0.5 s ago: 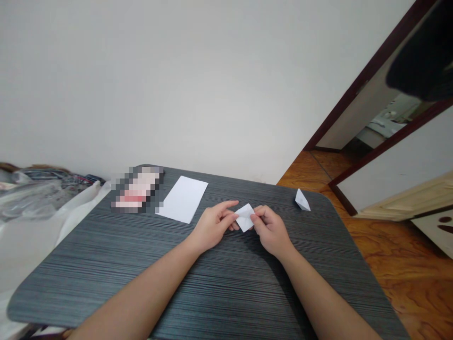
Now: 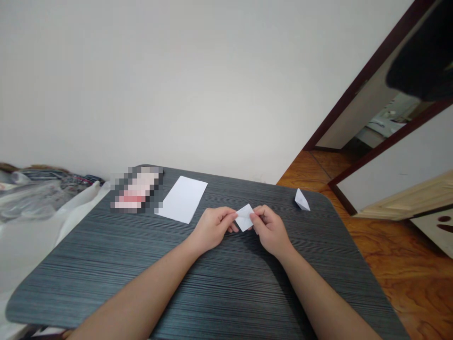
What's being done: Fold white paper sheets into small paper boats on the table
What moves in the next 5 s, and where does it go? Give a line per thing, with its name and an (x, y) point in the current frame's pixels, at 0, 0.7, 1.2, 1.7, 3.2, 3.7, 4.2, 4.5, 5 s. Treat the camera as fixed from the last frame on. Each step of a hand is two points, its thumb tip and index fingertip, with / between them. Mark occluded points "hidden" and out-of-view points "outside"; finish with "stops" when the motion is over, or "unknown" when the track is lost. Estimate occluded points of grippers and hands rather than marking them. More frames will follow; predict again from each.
small folded white paper: (244, 217) (245, 219) (245, 220) (244, 221) (241, 226) (240, 224) stops
left hand: (237, 214)/(241, 221) (238, 215)/(240, 225) (239, 216)/(243, 223) (239, 217)/(241, 224) (240, 221)/(239, 231) stops
right hand: (253, 216)/(252, 220) (251, 215)/(254, 217) (252, 216)/(254, 218) (250, 217)/(247, 211) (242, 226)/(242, 230) (244, 223)/(246, 232) (247, 220)/(248, 231) (246, 221)/(248, 231) (250, 217)/(250, 228)

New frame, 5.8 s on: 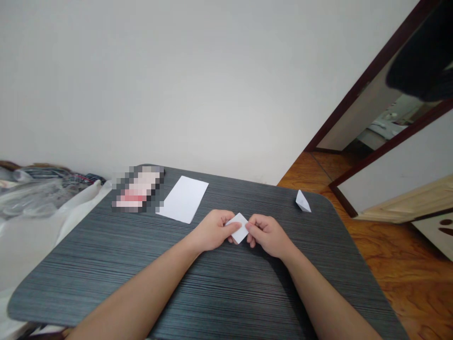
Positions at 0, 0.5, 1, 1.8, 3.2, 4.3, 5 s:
left hand: (242, 224)/(240, 234) (240, 220)/(241, 227) (241, 220)/(240, 228) (241, 218)/(240, 229) (237, 212)/(238, 225) (239, 215)/(236, 229) (239, 216)/(243, 230)
right hand: (246, 226)/(250, 235) (248, 224)/(252, 234) (246, 225)/(248, 233) (248, 222)/(252, 234) (252, 219)/(255, 234) (255, 219)/(246, 213) (253, 220)/(244, 220)

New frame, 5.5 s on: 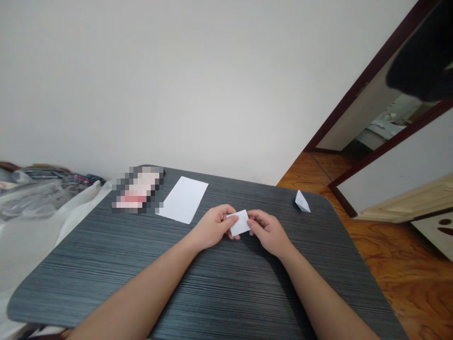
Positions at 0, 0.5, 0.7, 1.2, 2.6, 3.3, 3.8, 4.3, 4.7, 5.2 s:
right hand: (249, 221)/(244, 219) (247, 224)/(250, 236) (248, 224)/(250, 235) (250, 223)/(245, 229) (247, 226)/(244, 230) (247, 225)/(244, 221) (246, 225)/(243, 220) (247, 224)/(244, 221) (248, 221)/(246, 233) (249, 223)/(247, 229)

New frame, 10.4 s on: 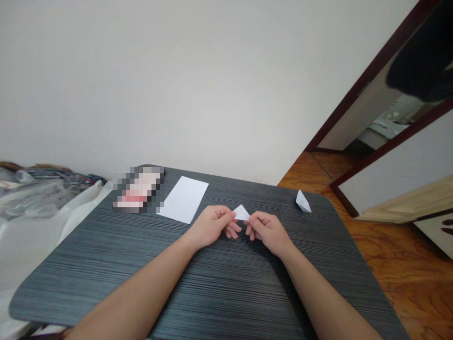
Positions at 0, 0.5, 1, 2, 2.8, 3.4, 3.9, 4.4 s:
small folded white paper: (241, 213) (243, 212) (240, 220) (240, 226) (244, 229) (243, 226) (244, 222) (242, 217)
left hand: (237, 213)/(237, 224) (236, 212)/(236, 223) (239, 215)/(239, 226) (240, 219)/(241, 223) (242, 222)/(245, 228) (247, 227)/(248, 225) (242, 218)/(248, 216) (241, 217)/(245, 211)
right hand: (249, 218)/(248, 228) (252, 218)/(250, 227) (248, 223)/(248, 233) (249, 221)/(248, 228) (247, 225)/(247, 226) (246, 223)/(245, 222) (248, 222)/(242, 212) (251, 221)/(242, 216)

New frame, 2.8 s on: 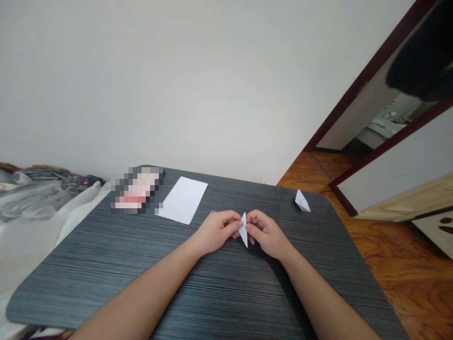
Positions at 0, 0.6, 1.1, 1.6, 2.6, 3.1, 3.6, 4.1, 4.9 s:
small folded white paper: (243, 230) (242, 226) (243, 223) (242, 218) (240, 221) (239, 223) (239, 224) (242, 226) (241, 221)
left hand: (242, 223)/(245, 228) (246, 228)/(247, 226) (242, 219)/(247, 216) (240, 218)/(244, 212) (242, 226)/(244, 223) (243, 229)/(243, 233) (244, 229)/(242, 237) (246, 230)/(243, 238) (245, 227)/(245, 235)
right hand: (246, 225)/(247, 226) (246, 224)/(245, 223) (248, 223)/(242, 213) (251, 222)/(242, 217) (247, 222)/(248, 230) (246, 224)/(245, 230) (245, 225)/(242, 228) (248, 222)/(246, 228) (246, 223)/(245, 225)

